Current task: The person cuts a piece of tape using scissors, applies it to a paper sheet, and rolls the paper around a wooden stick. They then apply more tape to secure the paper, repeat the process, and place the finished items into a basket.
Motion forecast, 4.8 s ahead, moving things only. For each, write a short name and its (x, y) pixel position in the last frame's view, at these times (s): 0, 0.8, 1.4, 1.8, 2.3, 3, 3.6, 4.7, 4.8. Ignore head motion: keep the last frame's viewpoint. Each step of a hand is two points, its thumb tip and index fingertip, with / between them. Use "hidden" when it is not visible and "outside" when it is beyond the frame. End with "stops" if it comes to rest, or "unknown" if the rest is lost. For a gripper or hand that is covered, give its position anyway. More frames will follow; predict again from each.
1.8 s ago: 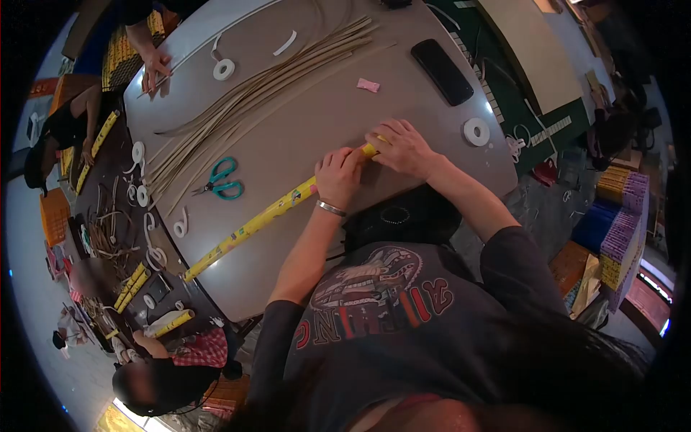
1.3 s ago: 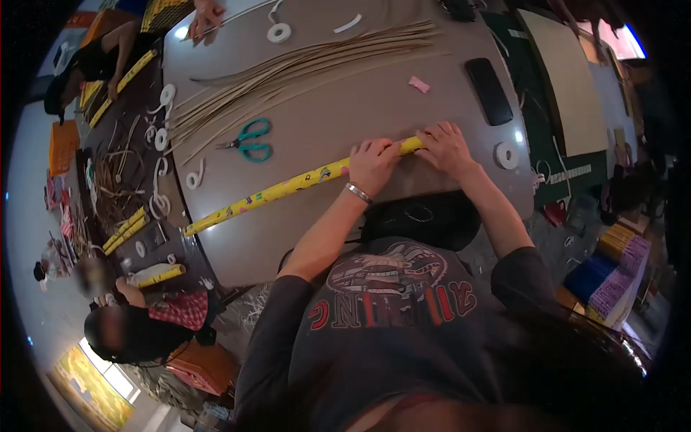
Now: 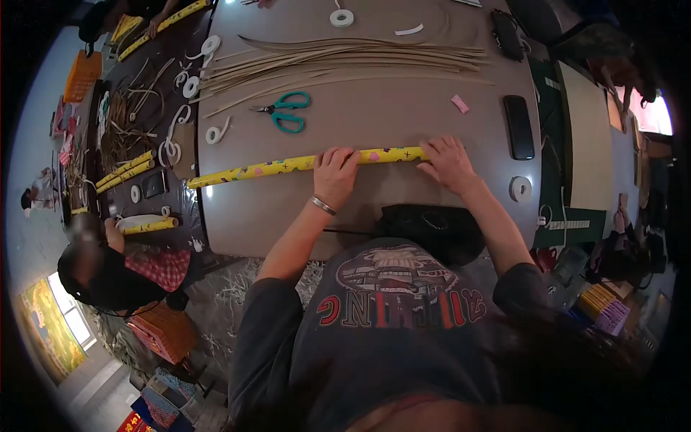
yellow patterned paper tube: (333, 160) (324, 162) (324, 163) (322, 163) (321, 162) (319, 162) (322, 163) (316, 164) (316, 163)
left hand: (354, 166)/(359, 154) (290, 175)/(289, 160) (308, 172)/(310, 161) (309, 164)/(292, 140) (363, 178)/(352, 146) (372, 161)/(369, 155) (373, 160)/(370, 154) (375, 181)/(382, 165) (361, 180)/(363, 163)
right hand: (424, 164)/(424, 143) (395, 166)/(389, 147) stops

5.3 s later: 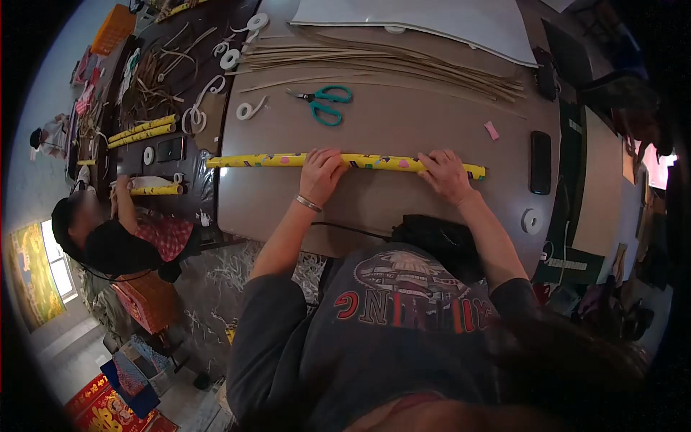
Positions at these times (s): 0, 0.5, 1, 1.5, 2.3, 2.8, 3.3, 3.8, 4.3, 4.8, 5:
yellow patterned paper tube: (350, 161) (351, 161) (351, 160) (350, 162) (341, 162) (350, 158) (372, 161) (378, 164) (378, 176) (372, 179) (369, 179)
left hand: (344, 167)/(340, 158) (344, 167)/(341, 157) (344, 168)/(343, 155) (391, 170)/(399, 163) (333, 170)/(335, 163) (319, 166)/(319, 153) (327, 167)/(331, 151) (355, 169)/(358, 155) (347, 181)/(350, 165) (347, 185)/(347, 169) (372, 188)/(372, 176)
right hand: (423, 175)/(420, 156) (423, 174)/(421, 156) (422, 175)/(420, 156) (423, 174)/(420, 156) (424, 174)/(421, 155) (436, 173)/(442, 149) (367, 173)/(365, 151) (412, 176)/(410, 159) (457, 193)/(458, 173) (451, 197)/(450, 178) (444, 197)/(444, 179)

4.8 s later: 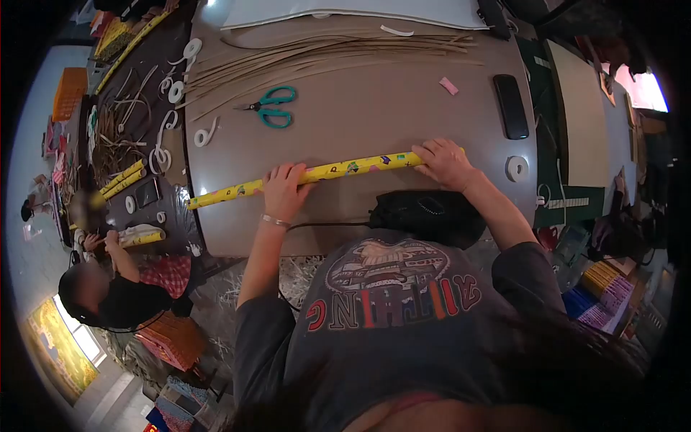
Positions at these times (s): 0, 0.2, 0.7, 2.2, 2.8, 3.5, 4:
yellow patterned paper tube: (333, 171) (329, 171) (311, 173) (210, 188) (187, 193) (190, 206) (187, 203)
teal-handled scissors: (267, 107) (267, 107) (267, 107) (267, 107) (314, 127) (335, 141) (348, 140)
left hand: (311, 183)/(305, 168) (336, 179)/(332, 167) (366, 174)/(371, 159) (169, 192)/(179, 175) (161, 200)/(165, 171) (145, 230)/(144, 177) (151, 220)/(154, 176)
right hand: (420, 168)/(414, 149) (411, 170)/(407, 152) (398, 177)/(393, 155) (291, 129)/(284, 107) (332, 138)/(319, 117) (362, 165)/(342, 124) (364, 159)/(356, 124)

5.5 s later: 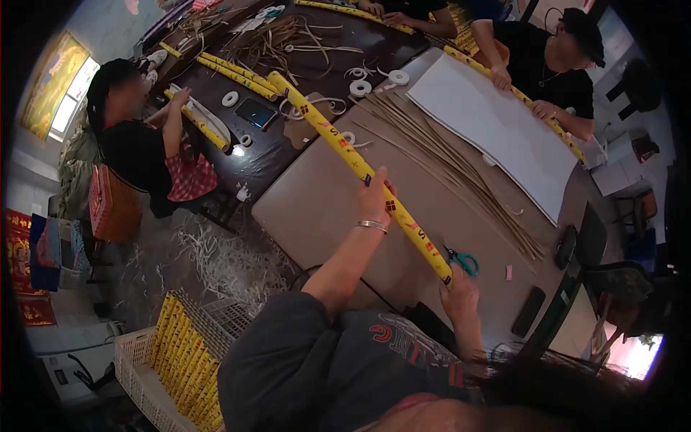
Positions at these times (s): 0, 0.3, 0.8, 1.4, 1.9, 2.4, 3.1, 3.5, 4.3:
yellow patterned paper tube: (365, 174) (361, 174) (350, 189) (331, 222) (356, 209) (365, 171) (366, 136) (516, 252) (458, 288)
left hand: (379, 165)/(377, 178) (373, 164)/(370, 168) (353, 165)/(354, 175) (205, 123)/(218, 121) (274, 128)/(293, 132) (410, 199)/(409, 212) (436, 222)/(430, 223) (453, 255)/(447, 241) (406, 260)/(408, 248)
right hand: (440, 284)/(453, 267) (435, 299)/(444, 285) (436, 297)/(450, 286) (458, 340)/(466, 326) (450, 317)/(462, 307) (437, 288)/(451, 283) (429, 294)/(445, 285) (449, 335)/(470, 315) (475, 313)/(487, 303)

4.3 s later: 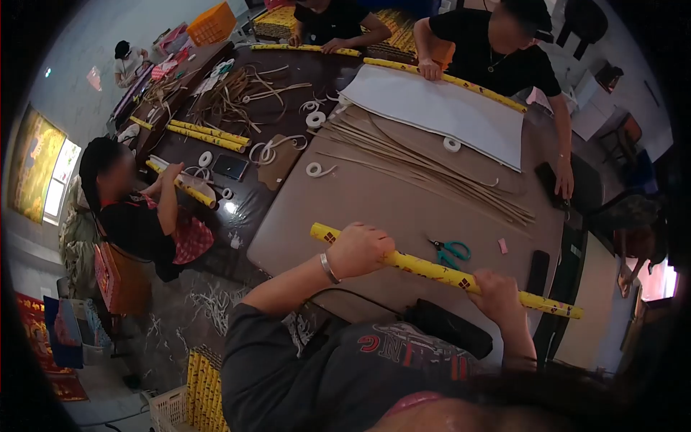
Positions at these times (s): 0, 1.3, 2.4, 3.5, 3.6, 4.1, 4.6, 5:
yellow patterned paper tube: (443, 274) (425, 283) (415, 269) (401, 188) (397, 186) (380, 176) stops
left hand: (385, 263)/(384, 251) (387, 283)/(388, 269) (394, 269)/(392, 253) (407, 199)/(408, 180) (410, 203)/(406, 174) (345, 280)/(339, 273) (333, 286)/(331, 281) (249, 292)/(250, 290)
right hand: (470, 294)/(478, 281) (469, 297)/(476, 291) (475, 301)/(482, 291) (469, 305)/(475, 305) (443, 307)/(452, 294) (408, 321)/(412, 296) (394, 315)/(400, 307) (408, 303)/(412, 298)

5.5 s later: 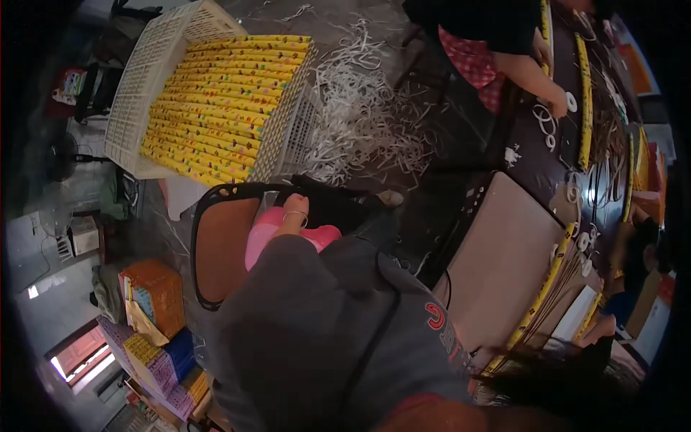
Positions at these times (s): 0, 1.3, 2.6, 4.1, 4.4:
yellow patterned paper roll with white flap: hidden (232, 97) (586, 352) (478, 354) (481, 338)
left hand: (305, 196)/(302, 201) (277, 91)/(281, 88) (466, 391)/(480, 388) (480, 330)/(488, 326) (493, 320)/(497, 323)
right hand: (437, 323)/(436, 316) (442, 308)/(444, 309) (481, 422)/(487, 423) (454, 378)/(466, 378) (454, 363)/(464, 365)

